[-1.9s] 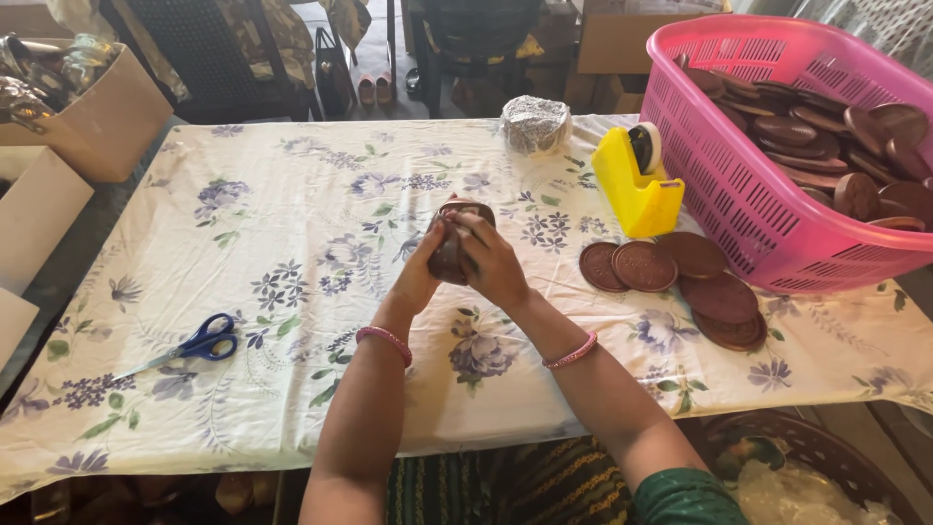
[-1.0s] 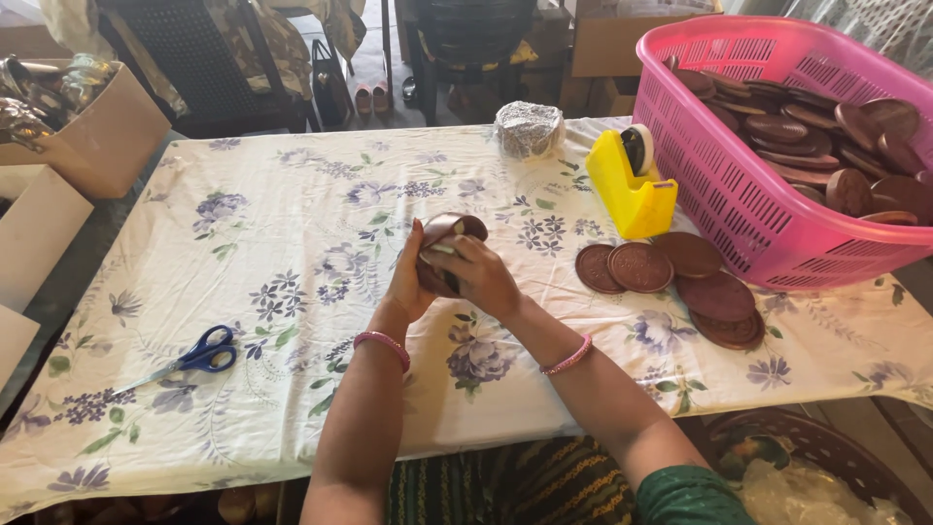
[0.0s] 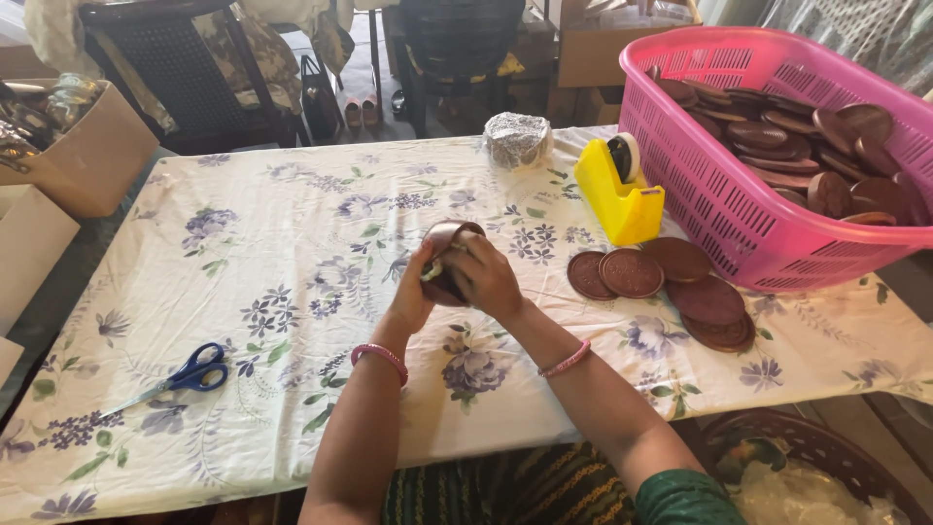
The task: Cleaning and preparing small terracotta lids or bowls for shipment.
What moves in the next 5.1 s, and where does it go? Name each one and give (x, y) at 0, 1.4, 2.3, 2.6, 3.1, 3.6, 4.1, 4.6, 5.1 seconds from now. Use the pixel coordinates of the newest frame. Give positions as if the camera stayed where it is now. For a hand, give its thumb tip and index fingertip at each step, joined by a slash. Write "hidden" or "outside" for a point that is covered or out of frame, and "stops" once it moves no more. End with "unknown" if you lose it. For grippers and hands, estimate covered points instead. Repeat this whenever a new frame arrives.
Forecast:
brown round bowl-shaped holder: (450, 261) (424, 250) (418, 263) (434, 254) (438, 254) (445, 253) stops
small floral wiping cloth: (440, 267) (423, 236) (418, 243) (479, 256) (466, 260) (462, 262) (454, 259) (468, 248) (492, 236)
left hand: (426, 246)/(440, 231) (403, 247)/(420, 240) (392, 242)/(412, 229) (399, 239)/(410, 231) (404, 238)/(416, 229) (416, 239)/(432, 233) (395, 236)/(439, 231) (399, 236)/(438, 232) (399, 237)/(419, 227)
right hand: (453, 267)/(447, 255) (424, 268)/(415, 239) (422, 279)/(415, 236) (475, 231)/(483, 213) (462, 241)/(462, 228) (468, 245)/(470, 225) (462, 243)/(468, 204) (475, 231)/(481, 199) (489, 220)/(496, 197)

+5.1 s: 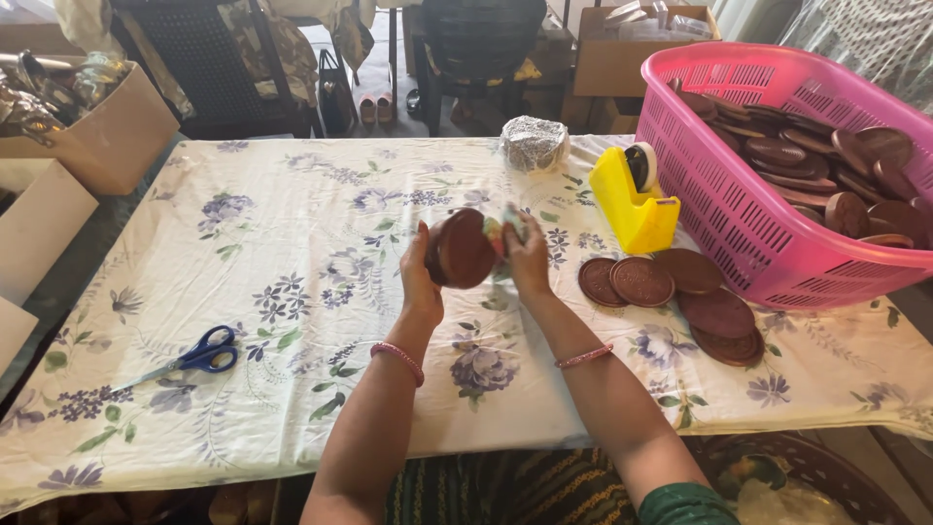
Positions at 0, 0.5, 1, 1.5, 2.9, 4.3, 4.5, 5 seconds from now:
brown round bowl-shaped holder: (461, 249) (442, 253) (476, 245) (468, 246) (435, 231) (464, 249) (454, 226) (456, 258)
small floral wiping cloth: (506, 236) (462, 236) (492, 220) (475, 235) (435, 252) (468, 231) (448, 253) (483, 215)
left hand: (413, 232)/(433, 224) (401, 229)/(434, 219) (449, 241)/(466, 238) (437, 243)/(462, 233) (371, 233)/(418, 219) (443, 246)/(464, 232) (389, 235)/(440, 221) (422, 234)/(436, 236)
right hand: (503, 220)/(511, 198) (447, 262)/(450, 215) (490, 235)/(490, 198) (462, 254)/(461, 222) (437, 282)/(413, 259) (460, 260)/(458, 228) (442, 278)/(427, 260) (489, 230)/(489, 208)

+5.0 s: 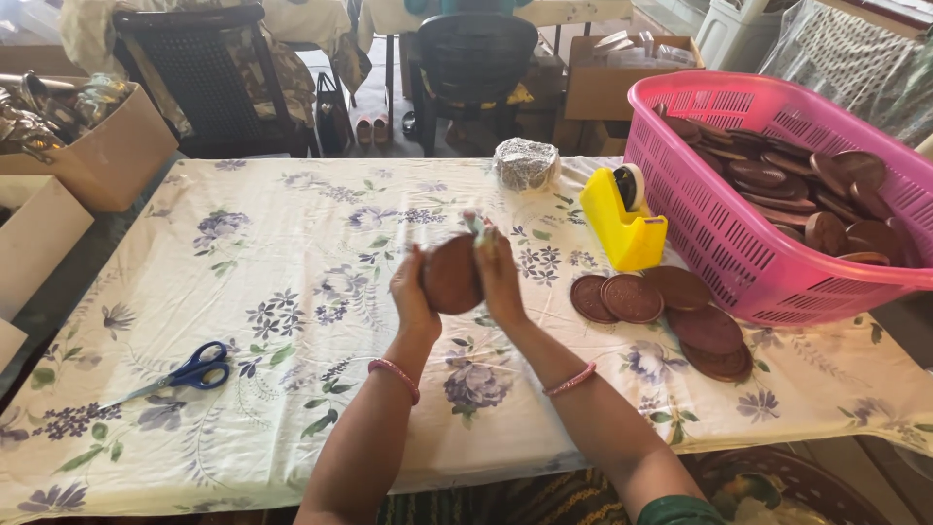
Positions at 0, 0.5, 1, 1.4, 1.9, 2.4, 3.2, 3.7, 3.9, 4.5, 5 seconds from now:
brown round bowl-shaped holder: (452, 274) (423, 263) (422, 254) (409, 246) (455, 290) (461, 268) (457, 274) (472, 271) (459, 276) (463, 275) (455, 270)
small floral wiping cloth: (478, 232) (444, 253) (428, 272) (426, 270) (469, 244) (489, 243) (476, 277) hidden hidden hidden hidden
left hand: (418, 250)/(432, 252) (384, 253)/(403, 243) (376, 252)/(399, 242) (364, 250)/(392, 233) (434, 256)/(440, 270) (471, 264)/(432, 227) (447, 256)/(436, 224) (477, 278)/(450, 224) (454, 261)/(445, 224) (471, 284)/(446, 226) (456, 266)/(447, 234)
right hand: (485, 246)/(484, 225) (444, 280)/(441, 258) (439, 292)/(424, 275) (427, 301)/(414, 289) (480, 241)/(475, 257) (492, 247)/(482, 241) (459, 278)/(451, 252) (466, 272)/(464, 255) (460, 279)/(458, 252) (468, 265)/(463, 256) (468, 282)/(465, 257)

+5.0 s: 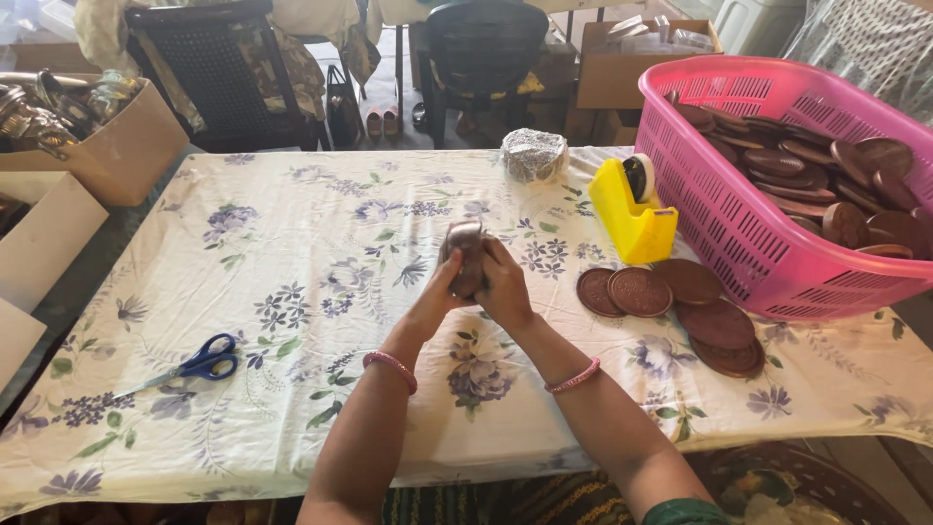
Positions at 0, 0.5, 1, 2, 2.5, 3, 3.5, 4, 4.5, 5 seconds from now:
brown round bowl-shaped holder: (465, 262) (466, 266) (469, 267) (460, 264) (448, 254) (471, 269) (470, 272) (465, 258) (474, 272) (473, 283)
small floral wiping cloth: hidden hidden (477, 247) (462, 233) (462, 242) (500, 220) (490, 221) (502, 232) (501, 224) (470, 247)
left hand: (465, 259)/(457, 226) (471, 267)/(451, 219) (460, 256)/(458, 223) (456, 257)/(448, 217) (452, 255)/(438, 214) (479, 277)/(467, 228) (475, 276)/(462, 225) (465, 264)/(454, 222) (456, 271)/(455, 228) (452, 274)/(455, 233)
right hand: (478, 275)/(474, 250) (470, 266)/(463, 246) (471, 267)/(465, 245) (463, 276)/(459, 252) (467, 276)/(460, 252) (490, 249)/(486, 220) (484, 252)/(483, 223) (485, 241)/(493, 218) (495, 246)/(489, 224) (484, 256)/(477, 243)

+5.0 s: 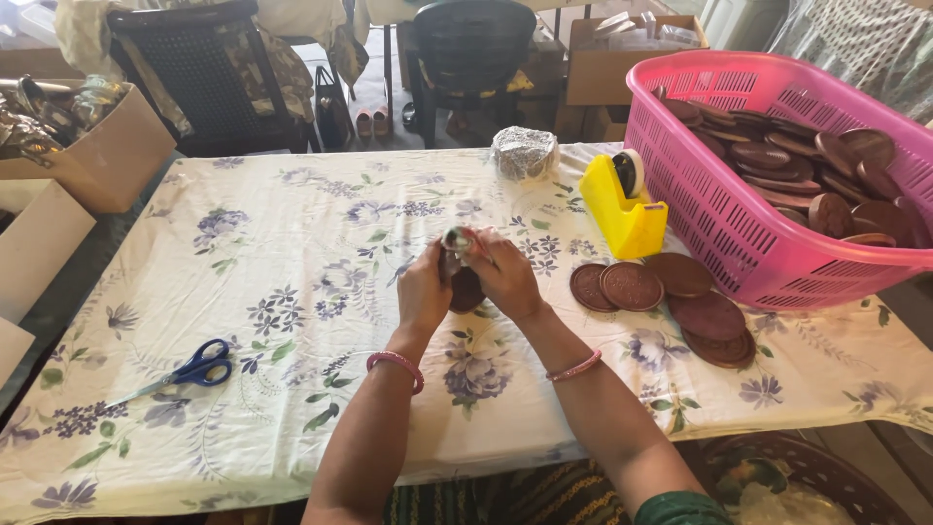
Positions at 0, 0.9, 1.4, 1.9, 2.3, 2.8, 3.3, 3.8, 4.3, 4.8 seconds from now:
brown round bowl-shaped holder: (464, 280) (466, 270) (464, 270) (459, 265) (456, 274) (458, 254) (445, 254) (463, 264) stops
small floral wiping cloth: (459, 245) (483, 217) (481, 217) (485, 219) (482, 222) (488, 205) (496, 217) (478, 228) (459, 239) (488, 254)
left hand: (443, 272)/(445, 231) (464, 275)/(451, 233) (468, 277)/(454, 236) (459, 266)/(441, 237) (453, 270)/(443, 244) (443, 263)/(445, 233) (435, 257)/(432, 234) (461, 250)/(443, 232) (456, 248)/(450, 237) (458, 257)/(449, 230)
right hand: (474, 253)/(466, 240) (485, 252)/(478, 230) (479, 250)/(471, 223) (480, 253)/(476, 228) (483, 258)/(475, 232) (476, 253)/(475, 214) (493, 236)/(491, 223) (472, 271)/(462, 254) (464, 269)/(461, 252) (472, 252)/(477, 240)

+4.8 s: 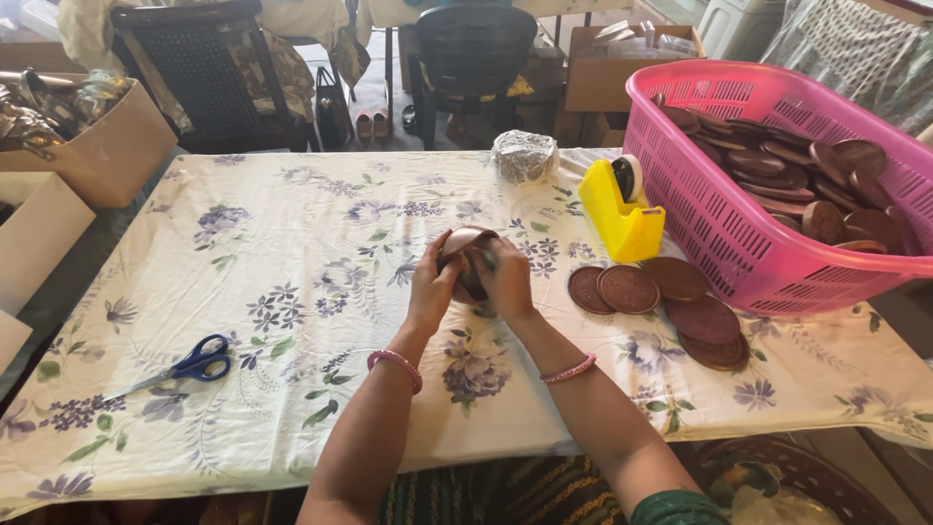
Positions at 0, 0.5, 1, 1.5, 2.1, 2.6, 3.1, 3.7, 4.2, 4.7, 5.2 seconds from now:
brown round bowl-shaped holder: (468, 262) (460, 259) (464, 255) (462, 257) (457, 259) (457, 261) (451, 265) (461, 267) (467, 264) (450, 254) (454, 259)
small floral wiping cloth: (488, 255) (484, 253) (480, 252) (476, 250) (464, 255) (459, 305) (477, 247) (458, 301) (472, 275) (485, 251) (486, 265)
left hand: (459, 258)/(451, 230) (455, 249)/(437, 222) (469, 259)/(443, 221) (459, 251)/(440, 221) (450, 247)/(436, 222) (466, 258)/(442, 222) (452, 249)/(436, 228) (456, 256)/(442, 231) (473, 258)/(452, 226) (454, 253)/(433, 224) (458, 271)/(444, 229)
right hand: (473, 252)/(478, 241) (458, 275)/(453, 261) (468, 265)/(468, 237) (460, 281)/(451, 267) (459, 288)/(445, 282) (459, 276)/(465, 258) (463, 282)/(454, 272) (454, 303)/(445, 276) (468, 279)/(470, 261) (476, 252)/(486, 242) (473, 264)/(485, 249)

